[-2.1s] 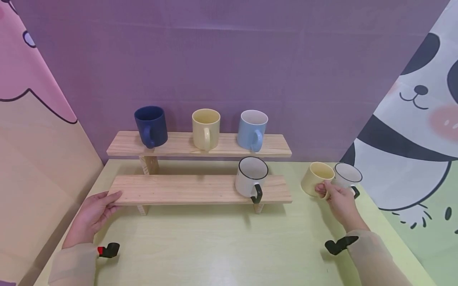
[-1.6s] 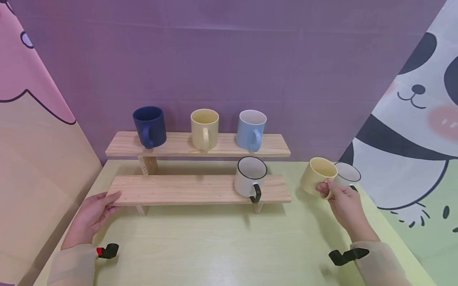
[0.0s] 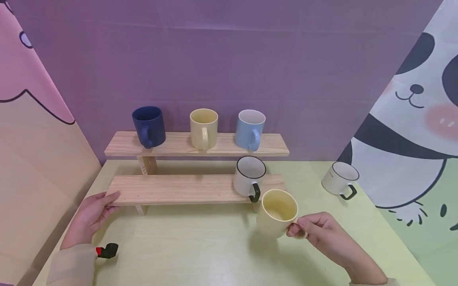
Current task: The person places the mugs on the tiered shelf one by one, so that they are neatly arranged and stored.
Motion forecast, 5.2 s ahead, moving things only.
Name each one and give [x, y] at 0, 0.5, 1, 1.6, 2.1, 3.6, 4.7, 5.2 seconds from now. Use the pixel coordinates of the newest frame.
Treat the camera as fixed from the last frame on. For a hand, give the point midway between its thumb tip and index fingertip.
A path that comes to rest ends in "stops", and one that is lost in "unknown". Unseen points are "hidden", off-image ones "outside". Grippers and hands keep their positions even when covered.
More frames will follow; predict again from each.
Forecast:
yellow mug: [277, 213] [243, 211] [216, 197] [206, 175] stops
right hand: [301, 224] [266, 223] [233, 210] [209, 185] [208, 182] [236, 196] [311, 185] [342, 182]

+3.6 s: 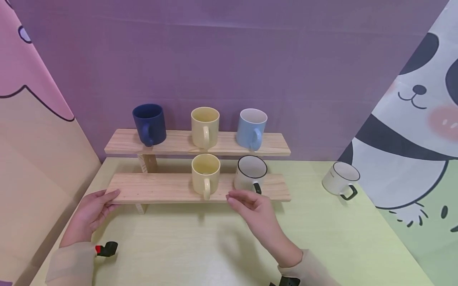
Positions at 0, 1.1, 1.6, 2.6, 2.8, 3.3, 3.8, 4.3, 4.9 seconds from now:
white mug with black rim and handle: [341, 179] [341, 179] [341, 179] [341, 179] [341, 178] [341, 178] [334, 180] [333, 176] [327, 177]
right hand: [237, 196] [313, 185] [343, 182] [359, 186] [352, 185] [347, 184] [344, 184] [345, 186] [345, 189]

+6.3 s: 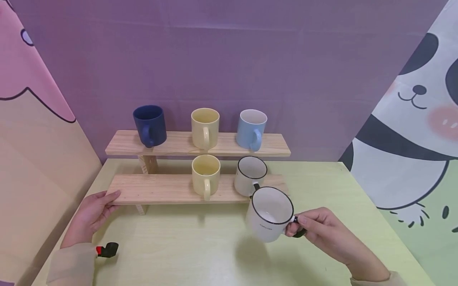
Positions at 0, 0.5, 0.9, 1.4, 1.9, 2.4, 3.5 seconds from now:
white mug with black rim and handle: [270, 214] [219, 220] [180, 211] [151, 187] [150, 174] stops
right hand: [302, 223] [249, 231] [204, 225] [158, 199] [147, 187] [146, 186] [199, 199]

